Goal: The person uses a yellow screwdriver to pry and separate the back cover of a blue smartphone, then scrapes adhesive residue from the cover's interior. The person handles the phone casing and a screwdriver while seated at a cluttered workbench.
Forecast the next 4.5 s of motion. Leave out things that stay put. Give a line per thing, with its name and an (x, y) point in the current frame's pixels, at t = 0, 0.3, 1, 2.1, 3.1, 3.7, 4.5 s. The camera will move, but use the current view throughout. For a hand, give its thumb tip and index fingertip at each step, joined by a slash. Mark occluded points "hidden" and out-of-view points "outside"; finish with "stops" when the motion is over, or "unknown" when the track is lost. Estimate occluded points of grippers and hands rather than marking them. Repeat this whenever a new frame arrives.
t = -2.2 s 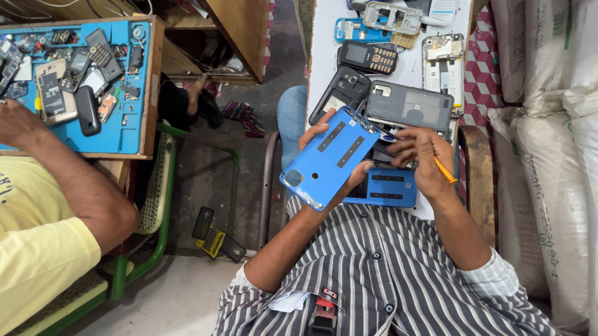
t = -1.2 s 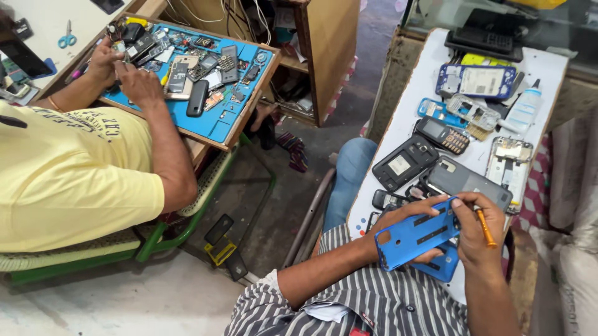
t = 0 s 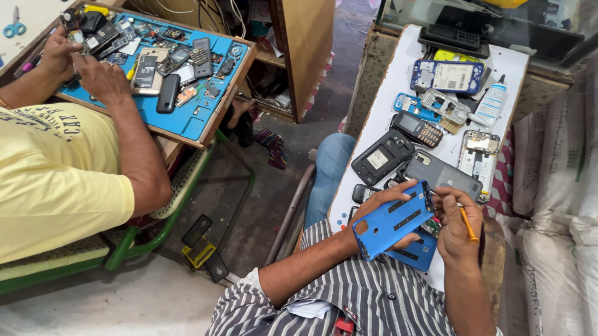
blue phone back cover: (392, 221) (392, 220) (407, 220) (415, 235) stops
yellow-orange screwdriver: (466, 222) (476, 230) (458, 223) (455, 225) (452, 222) stops
left hand: (415, 241)/(407, 197) (416, 240)/(404, 195) (429, 251)/(415, 195) (419, 208)/(418, 194) (417, 204)/(416, 191) stops
right hand: (448, 198)/(441, 192) (467, 196)/(451, 188) (434, 201)/(432, 191) (425, 203)/(426, 192) stops

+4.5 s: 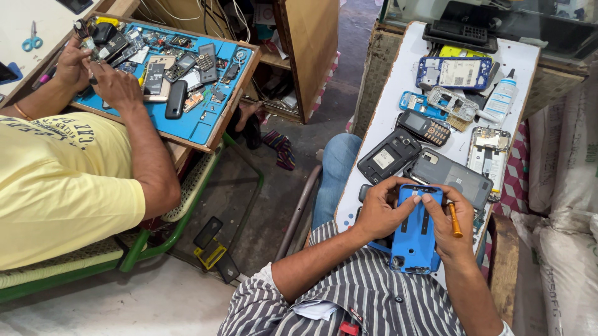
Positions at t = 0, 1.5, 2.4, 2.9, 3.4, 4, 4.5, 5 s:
blue phone back cover: (418, 229) (414, 242) (414, 244) (417, 238) (401, 226) (406, 226) (402, 242) (408, 243)
yellow-orange screwdriver: (454, 219) (456, 226) (461, 225) (459, 222) (451, 220) (452, 219) (436, 231) (435, 231)
left hand: (418, 199)/(416, 187) (418, 202)/(418, 199) (418, 203)/(417, 200) (414, 195)/(414, 189) (391, 181)/(395, 177) (393, 182)/(398, 178) (400, 194)/(404, 190) (408, 201)/(409, 195)
right hand: (425, 197)/(427, 188) (423, 205)/(427, 198) (430, 204)/(433, 204) (429, 200)/(427, 199) (424, 196)/(417, 199) (424, 195)/(422, 202) (418, 202)/(425, 195) (430, 201)/(432, 200)

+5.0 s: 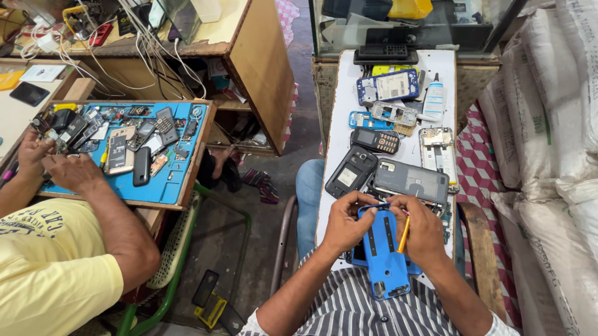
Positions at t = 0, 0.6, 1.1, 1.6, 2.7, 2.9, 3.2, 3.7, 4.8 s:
blue phone back cover: (384, 252) (388, 248) (387, 249) (386, 247) (375, 238) (374, 237) (375, 238) (380, 241) (383, 244)
yellow-orange screwdriver: (405, 234) (416, 236) (410, 235) (407, 232) (404, 215) (404, 214) (404, 214) (408, 219) (413, 219)
left hand: (376, 211)/(376, 204) (385, 208)/(382, 203) (385, 207)/(382, 203) (388, 205)/(384, 201) (366, 201)/(369, 193) (365, 200)/(368, 193) (366, 200)/(369, 194) (377, 204)/(375, 197) (379, 204)/(375, 202)
right hand: (393, 207)/(395, 205) (397, 207)/(400, 198) (394, 209)/(398, 201) (391, 206)/(397, 202) (382, 197)/(385, 196) (382, 196)/(385, 195) (382, 196)/(385, 195) (384, 202)/(388, 198) (387, 204)/(394, 202)

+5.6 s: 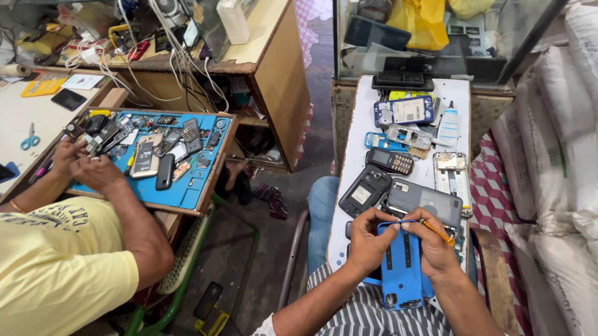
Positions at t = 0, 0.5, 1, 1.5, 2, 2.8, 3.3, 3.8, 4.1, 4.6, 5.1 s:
blue phone back cover: (400, 264) (399, 260) (399, 258) (398, 255) (397, 252) (391, 240) (384, 239) (382, 235) (380, 235) (381, 238) (388, 240)
yellow-orange screwdriver: (436, 231) (435, 231) (438, 232) (431, 236) (433, 229) (429, 224) (429, 224) (431, 225) (429, 227) (421, 225) (429, 223)
left hand: (398, 227)/(394, 225) (397, 220)/(392, 217) (403, 221)/(402, 215) (398, 215)/(394, 213) (399, 217)/(396, 211) (377, 208)/(380, 194) (373, 207)/(380, 195) (379, 207)/(382, 195) (383, 204)/(384, 199) (383, 204)/(383, 202) (391, 210)/(392, 205)
right hand: (406, 226)/(409, 225) (406, 218)/(405, 217) (409, 219)/(410, 220) (404, 218)/(403, 215) (406, 213)/(408, 213) (401, 200)/(388, 194) (401, 203)/(388, 196) (403, 204)/(392, 198) (400, 208)/(394, 202) (389, 207)/(392, 203) (398, 206)/(400, 203)

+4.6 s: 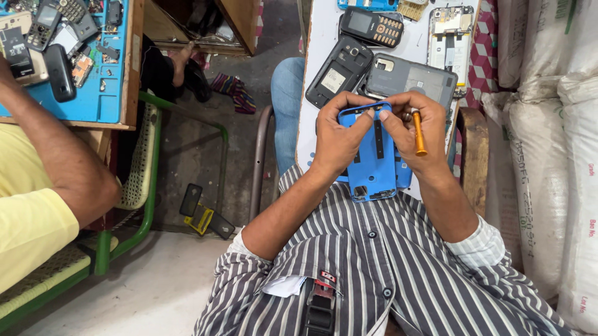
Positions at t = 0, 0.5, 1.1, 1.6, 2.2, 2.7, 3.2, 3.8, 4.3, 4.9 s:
blue phone back cover: (369, 152) (378, 154) (374, 151) (295, 81) (392, 120) (407, 124) (405, 114) (412, 114) (413, 115) (396, 139)
yellow-orange screwdriver: (419, 133) (429, 129) (427, 147) (515, 159) (454, 154) (466, 156) (471, 158) (473, 155) (473, 153) (461, 174)
left hand: (373, 111)/(373, 107) (382, 116)/(385, 110) (364, 106)/(365, 99) (267, 102)/(265, 90) (361, 137)/(355, 106) (357, 139)/(357, 107) (357, 140)/(353, 110) (368, 161)/(367, 122) (369, 163)/(368, 123) (341, 130)/(345, 107)
right hand: (381, 113)/(385, 107) (392, 110)/(394, 107) (392, 128)/(391, 121) (504, 115)/(473, 120) (424, 127)/(422, 125) (438, 127)/(437, 125) (448, 124)/(438, 115) (447, 121)/(442, 117) (448, 120)/(441, 115) (416, 160)/(419, 146)

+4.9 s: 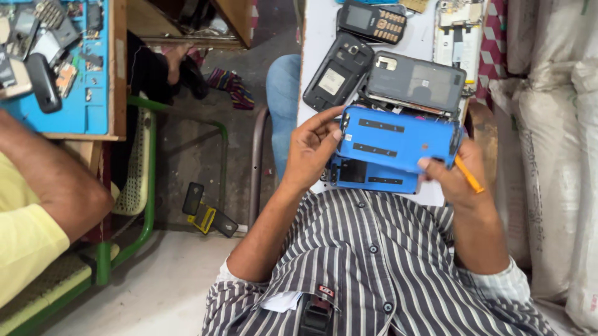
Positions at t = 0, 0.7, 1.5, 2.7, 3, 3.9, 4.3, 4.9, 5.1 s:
blue phone back cover: (399, 139) (359, 159) (349, 155) (320, 118) (275, 103) (282, 110) (283, 108) (373, 128) (380, 131)
yellow-orange screwdriver: (468, 175) (436, 192) (414, 192) (462, 155) (474, 157) (477, 151) (466, 156) (452, 156) (459, 156)
left hand: (341, 131)/(345, 106) (318, 114)/(329, 107) (312, 114)/(328, 100) (277, 121)/(267, 118) (236, 111)/(234, 109) (243, 112)/(241, 112) (245, 112)/(238, 97) (338, 143)/(315, 97) (353, 159)/(330, 98)
right hand: (421, 160)/(424, 145) (397, 190)/(399, 182) (373, 192)/(370, 193) (426, 124)/(425, 103) (438, 127)/(437, 112) (444, 121)/(442, 107) (432, 125)/(429, 112) (417, 130)/(419, 135) (425, 129)/(426, 134)

